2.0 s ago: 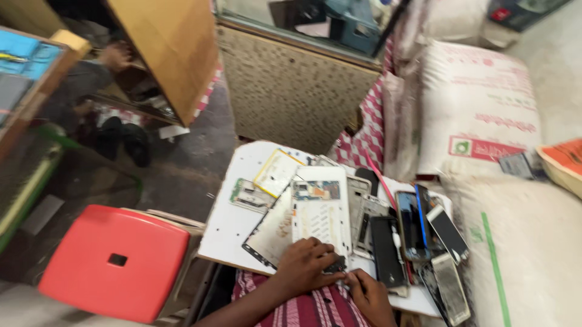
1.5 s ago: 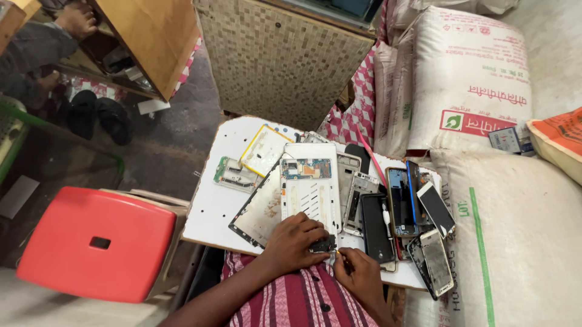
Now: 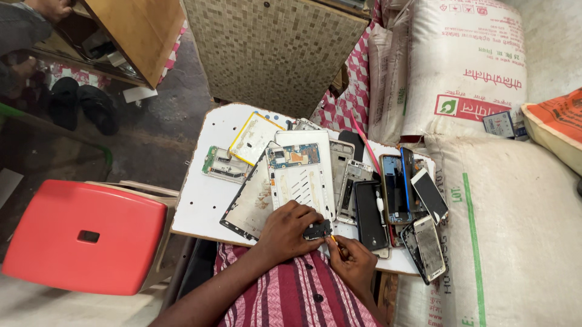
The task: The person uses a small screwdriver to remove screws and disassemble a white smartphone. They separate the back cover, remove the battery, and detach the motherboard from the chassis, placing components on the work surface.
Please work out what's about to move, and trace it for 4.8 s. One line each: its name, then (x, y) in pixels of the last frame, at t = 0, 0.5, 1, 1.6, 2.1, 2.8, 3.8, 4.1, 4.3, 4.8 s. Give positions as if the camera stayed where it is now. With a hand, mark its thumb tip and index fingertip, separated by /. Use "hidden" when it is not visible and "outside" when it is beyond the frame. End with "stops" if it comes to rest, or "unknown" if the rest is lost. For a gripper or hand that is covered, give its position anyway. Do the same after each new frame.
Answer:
small orange screwdriver: (336, 243) (342, 248) (339, 238) (339, 236) (340, 233) (341, 233) (331, 254) (333, 248) (332, 245) (324, 241)
black plastic cover strip: (312, 231) (307, 228) (307, 226) (311, 223) (311, 223) (311, 223) (311, 223) (311, 223) (311, 223) (314, 218)
left hand: (321, 241)/(318, 220) (288, 248)/(305, 215) (292, 246)/(300, 207) (297, 243)/(301, 210) (300, 242)/(305, 212) (302, 242)/(305, 212) (291, 243)/(305, 212) (292, 244)/(305, 213) stops
right hand: (330, 242)/(333, 236) (335, 247)/(338, 235) (340, 245)/(338, 236) (346, 237)/(334, 244) (344, 236)/(333, 238) (340, 235)/(341, 229) (324, 253)/(324, 246) (326, 247)/(327, 240) stops

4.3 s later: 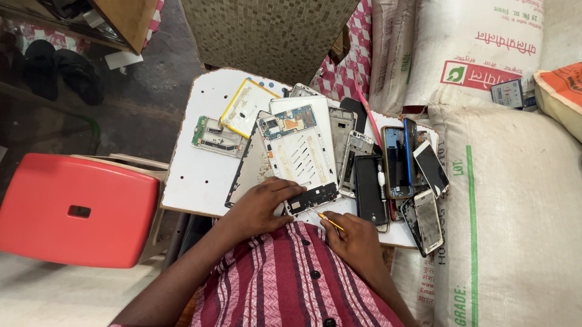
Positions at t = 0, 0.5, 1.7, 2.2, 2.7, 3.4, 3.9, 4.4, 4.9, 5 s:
small orange screwdriver: (330, 222) (323, 217) (323, 220) (322, 221) (345, 226) stops
black plastic cover strip: (311, 198) (313, 195) (314, 191) (313, 191) (310, 189) (304, 192) (269, 151) (222, 109) (201, 136) (210, 154)
left hand: (290, 221)/(304, 189) (292, 218)/(306, 193) (296, 202)/(300, 189) (293, 193)/(296, 184) (290, 189)/(292, 179) (286, 190)/(289, 179) (246, 155)/(244, 141) (198, 104)/(197, 92) (187, 116)/(195, 105) (188, 142)/(194, 132)
right hand: (323, 224)/(325, 216) (322, 221)/(323, 214) (317, 219)/(318, 211) (315, 220)/(316, 215) (342, 231)/(338, 225) (340, 220)/(338, 209) stops

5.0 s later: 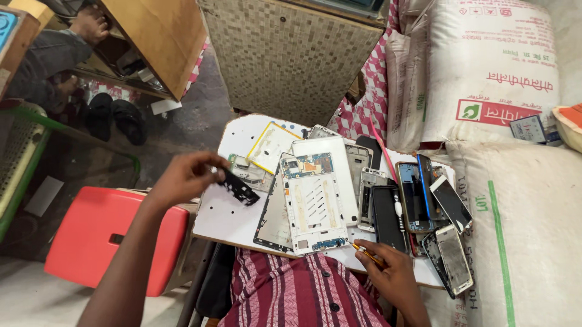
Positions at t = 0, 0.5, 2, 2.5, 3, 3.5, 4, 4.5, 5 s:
small orange screwdriver: (366, 253) (369, 254) (365, 230) (346, 211) (346, 206) (329, 187) (328, 206) (348, 208) (348, 203)
white device chassis with motherboard: (314, 200) (314, 200) (314, 185) (312, 185) (311, 189) (294, 185) (296, 199) (312, 191) (309, 185)
black plastic cover strip: (236, 186) (235, 197) (229, 198) stops
left hand: (218, 175)/(224, 166) (220, 193)/(217, 181) (301, 240)/(302, 225) (312, 239)/(310, 229) (311, 241)/(308, 230) (302, 233)/(297, 223) (302, 248)/(298, 233) (311, 242)/(306, 230) (310, 237)/(305, 226)
right hand: (359, 254)/(358, 242) (363, 255)/(363, 240) (356, 239)/(381, 212) (338, 219)/(362, 191) (338, 216)/(357, 188) (324, 196)/(337, 168) (322, 218)/(336, 188) (340, 215)/(359, 186) (342, 210)/(361, 183)

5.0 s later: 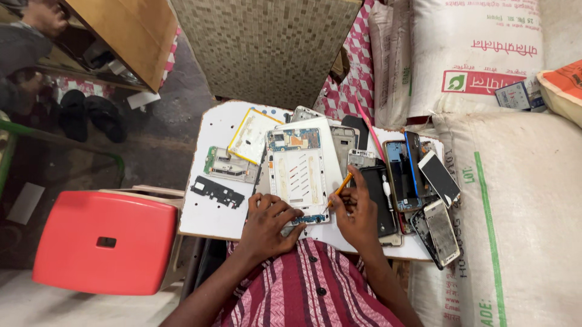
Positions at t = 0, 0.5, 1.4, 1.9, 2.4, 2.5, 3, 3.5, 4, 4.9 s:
small orange screwdriver: (340, 189) (345, 187) (340, 186) (345, 191) (357, 210) (359, 211) (358, 212) (359, 212) (356, 214) (366, 212)
right hand: (334, 196)/(352, 167) (337, 196)/(356, 165) (332, 194)/(347, 164) (335, 199)/(353, 172) (348, 211)/(372, 196) (353, 212)/(376, 199) (358, 212)/(378, 201) (359, 211)/(372, 199) (358, 212)/(367, 201) (368, 211)/(381, 205)

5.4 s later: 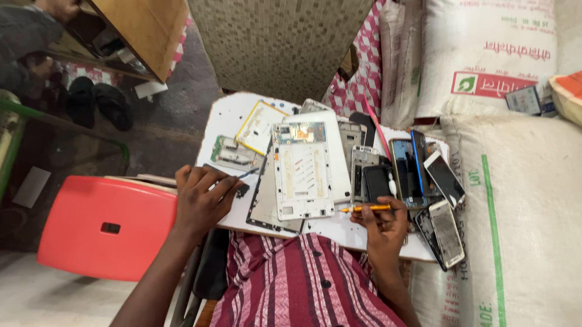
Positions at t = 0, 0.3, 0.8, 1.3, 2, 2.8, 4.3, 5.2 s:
small orange screwdriver: (366, 208) (363, 203) (364, 208) (361, 194) (346, 134) (336, 136) (332, 134) (337, 132)
white device chassis with motherboard: (302, 170) (302, 170) (306, 171) (306, 186) (310, 200) stops
narrow blue circuit board: (244, 175) (231, 182) (227, 184) stops
left hand: (238, 186)/(234, 182) (221, 189)/(220, 183) (293, 151)/(284, 121) (299, 168)/(293, 142) (304, 179)/(300, 150) stops
right hand: (366, 210)/(379, 200) (363, 205)/(377, 193) (362, 210)/(384, 195) (359, 196)/(380, 177) (342, 138)/(359, 118) (335, 135)/(352, 120) (334, 135)/(345, 112) (339, 128)/(349, 107)

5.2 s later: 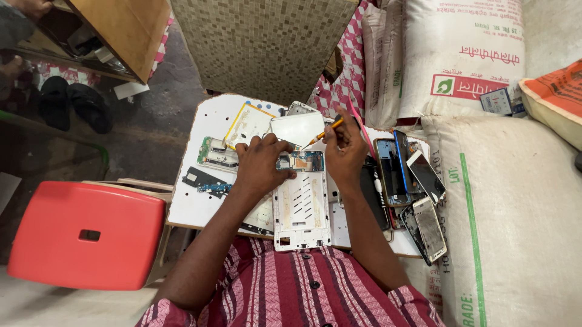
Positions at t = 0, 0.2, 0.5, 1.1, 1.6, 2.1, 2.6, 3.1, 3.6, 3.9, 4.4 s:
small orange screwdriver: (326, 133) (323, 133) (321, 132) (308, 141) (321, 129) (323, 131) (321, 132) (317, 133) (321, 126) stops
right hand: (327, 129)/(337, 108) (325, 131)/(335, 109) (323, 133)/(332, 109) (306, 145)/(312, 123) (316, 130)/(332, 102) (318, 131)/(335, 106) (315, 134)/(330, 109) (310, 135)/(323, 110) (317, 127)/(332, 99) stops

